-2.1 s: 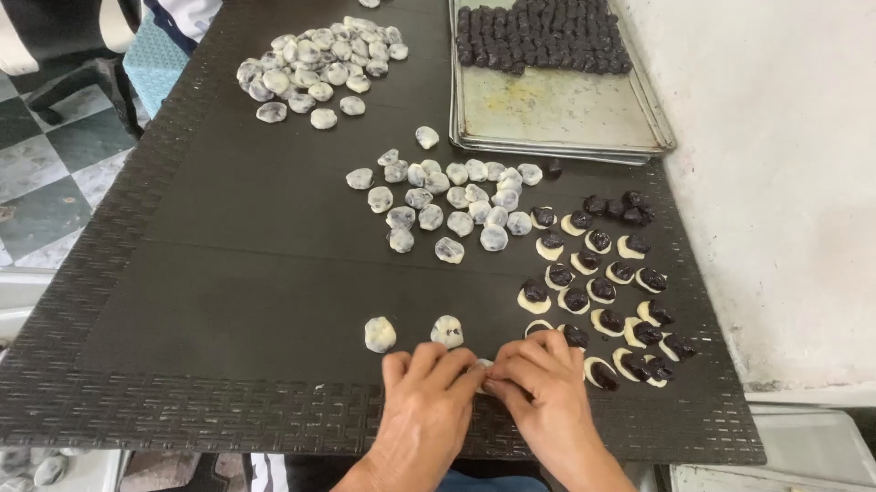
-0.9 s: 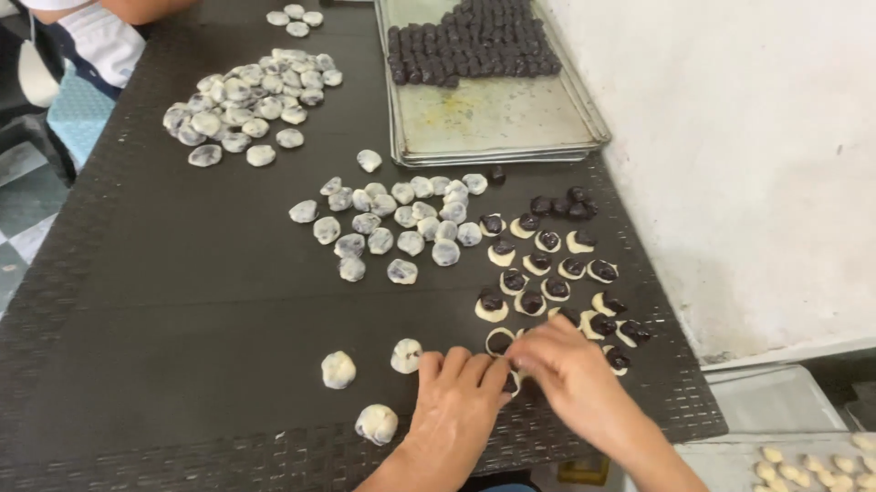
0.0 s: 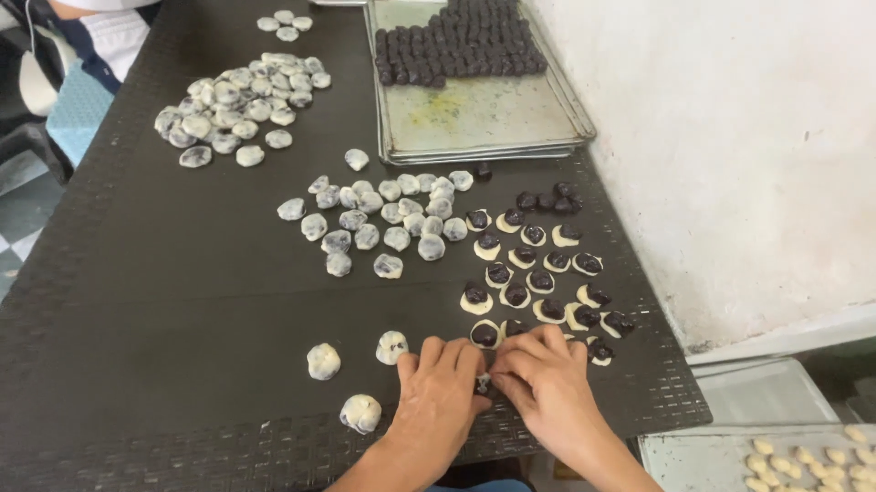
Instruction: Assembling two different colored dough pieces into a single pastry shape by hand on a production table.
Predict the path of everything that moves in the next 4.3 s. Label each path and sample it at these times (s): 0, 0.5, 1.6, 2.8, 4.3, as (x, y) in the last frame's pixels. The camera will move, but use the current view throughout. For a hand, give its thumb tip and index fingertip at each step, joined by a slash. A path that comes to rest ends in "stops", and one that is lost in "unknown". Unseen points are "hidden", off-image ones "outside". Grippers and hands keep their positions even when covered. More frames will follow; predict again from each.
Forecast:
dough round with dark filling: (483, 384) (491, 390) (278, 413) (272, 403) (274, 405)
left hand: (482, 403)/(475, 374) (459, 378)/(476, 364) (251, 406)/(267, 402) (238, 428)/(227, 386) (487, 349)/(483, 329)
right hand: (491, 378)/(496, 382) (481, 405)/(482, 384) (232, 432)/(227, 429) (252, 415)/(252, 410) (500, 319)/(499, 331)

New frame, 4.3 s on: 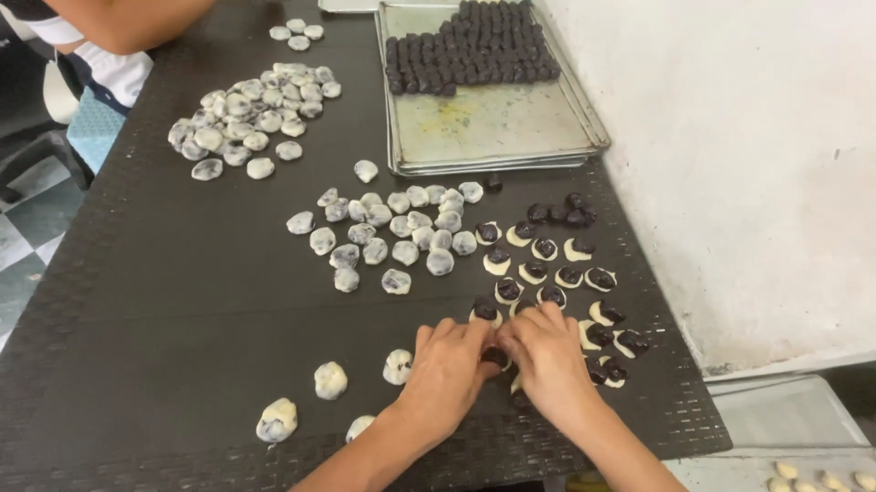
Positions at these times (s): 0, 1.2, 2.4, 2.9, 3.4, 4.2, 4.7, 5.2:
dough round with dark filling: (495, 357) (460, 337) (460, 362) (467, 357) stops
left hand: (493, 367)/(488, 346) (458, 327)/(462, 332) (441, 362)/(449, 358) (460, 371)/(454, 367) (524, 412)/(525, 394) (516, 387)/(516, 387) (528, 386)/(537, 377) (484, 413)/(520, 354)
right hand: (506, 337)/(504, 349) (468, 360)/(469, 320) (456, 361)/(457, 353) (439, 308)/(435, 250) (531, 374)/(532, 382) (522, 414)/(534, 375) (556, 398)/(535, 376) (511, 414)/(514, 394)

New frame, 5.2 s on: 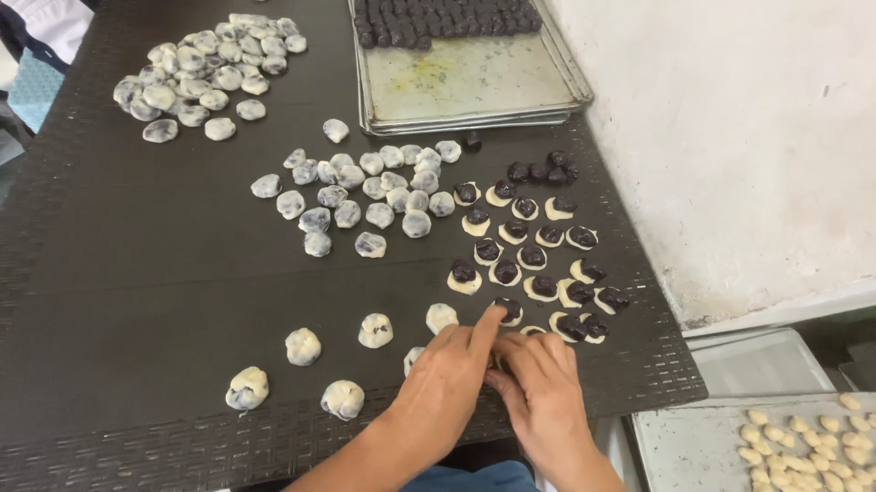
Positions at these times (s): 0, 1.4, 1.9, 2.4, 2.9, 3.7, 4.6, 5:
dough round with dark filling: (534, 332) (534, 332) (534, 332) (543, 342) (551, 346) (574, 360) (556, 362) (543, 360)
left hand: (462, 370)/(498, 309) (456, 353)/(463, 342) (504, 354)/(515, 327) (534, 352)/(538, 314) (519, 339)/(550, 315) (575, 342)/(570, 354) (540, 366)/(551, 349) (485, 309)/(501, 274)
right hand: (489, 369)/(491, 349) (465, 323)/(465, 280) (533, 303)/(530, 301) (551, 338)/(540, 341) (539, 347)/(548, 346) (583, 375)/(587, 347) (546, 373)/(556, 358) (521, 306)/(531, 255)

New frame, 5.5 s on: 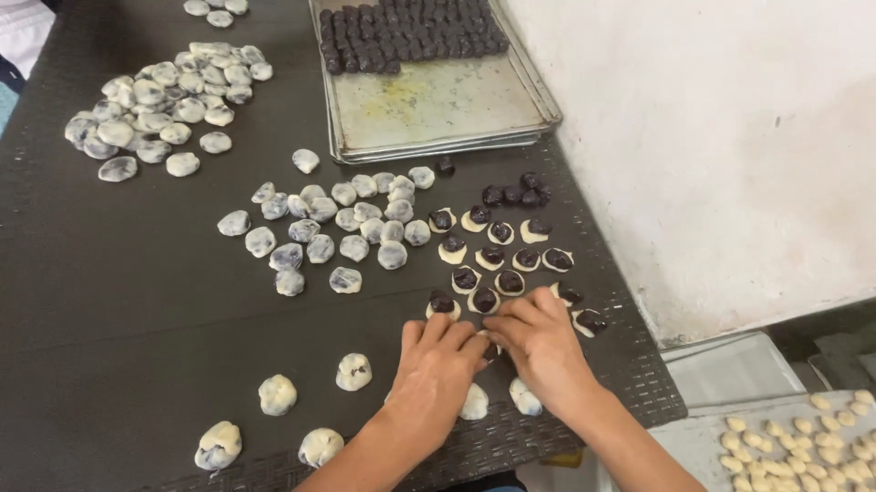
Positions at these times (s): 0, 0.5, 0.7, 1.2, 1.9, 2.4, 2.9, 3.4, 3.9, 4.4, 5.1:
left hand: (479, 357)/(477, 349) (474, 361)/(478, 343) (477, 348)/(482, 350) (506, 338)/(522, 328) (470, 363)/(504, 307) (477, 363)/(491, 348) (444, 338)/(436, 341) (440, 307)/(442, 284) (437, 326)/(440, 285) (436, 321)/(424, 333) (439, 301)/(442, 304)
right hand: (484, 333)/(482, 325) (493, 365)/(488, 332) (493, 360)/(494, 356) (510, 351)/(505, 338) (500, 337)/(500, 338) (498, 356)/(499, 349) (436, 314)/(439, 250) (462, 280)/(454, 280) (440, 312)/(435, 315) (442, 325)/(445, 320) (447, 322)/(445, 300)

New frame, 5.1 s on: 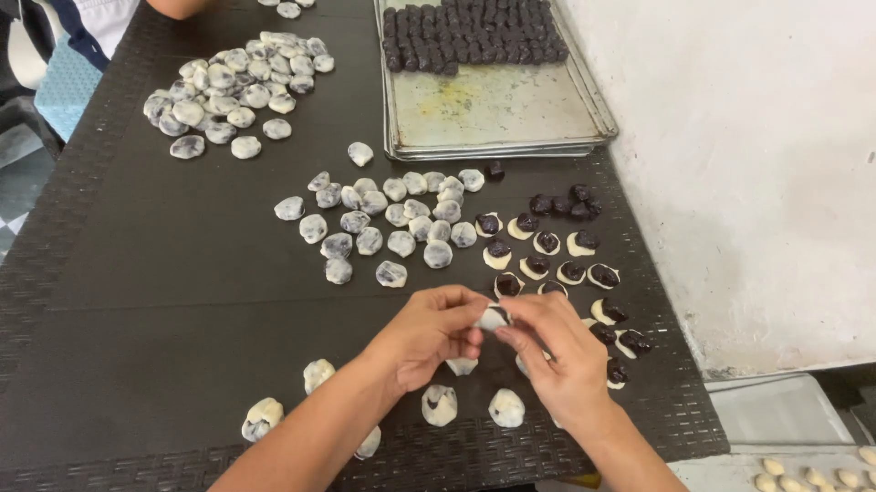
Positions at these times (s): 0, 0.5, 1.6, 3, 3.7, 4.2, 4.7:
dough round with dark filling: (491, 318) (486, 336) stops
dough round with dark filling: (508, 284) (508, 284) hidden (493, 284) (473, 294) (460, 294) (462, 297)
left hand: (488, 307)/(490, 310) (457, 345)/(489, 285) (427, 300)/(428, 300) (489, 284)/(491, 284) (471, 279)/(471, 289) (430, 306)/(452, 260) (442, 300)/(451, 292)
right hand: (500, 329)/(501, 307) (486, 321)/(489, 329) (440, 275)/(437, 221) (492, 298)/(494, 271) (473, 297)/(476, 285) (463, 303)/(462, 280) (458, 296)/(456, 292)

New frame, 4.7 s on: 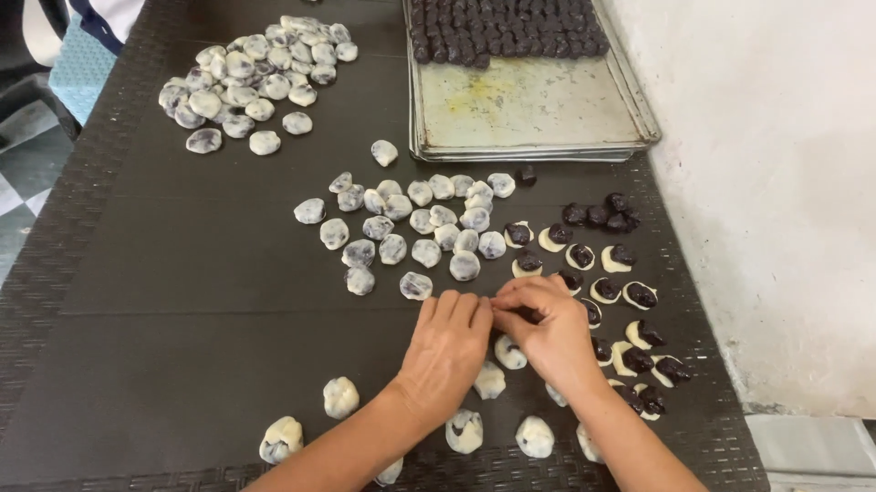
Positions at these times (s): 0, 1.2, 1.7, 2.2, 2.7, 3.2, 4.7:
dough round with dark filling: hidden (563, 339) (563, 342) (575, 325) (569, 334) (551, 331) (535, 326)
left hand: (472, 317)/(482, 310) (559, 346)/(560, 333) (543, 349)/(551, 327) (586, 334)/(571, 350) (573, 319)/(561, 324) (535, 329)/(565, 287) (492, 261)/(499, 254)
right hand: (489, 314)/(488, 310) (568, 324)/(573, 329) (559, 361)/(562, 324) (573, 350)/(592, 311) (577, 346)/(583, 321) (544, 326)/(550, 330) (504, 264)/(513, 219)

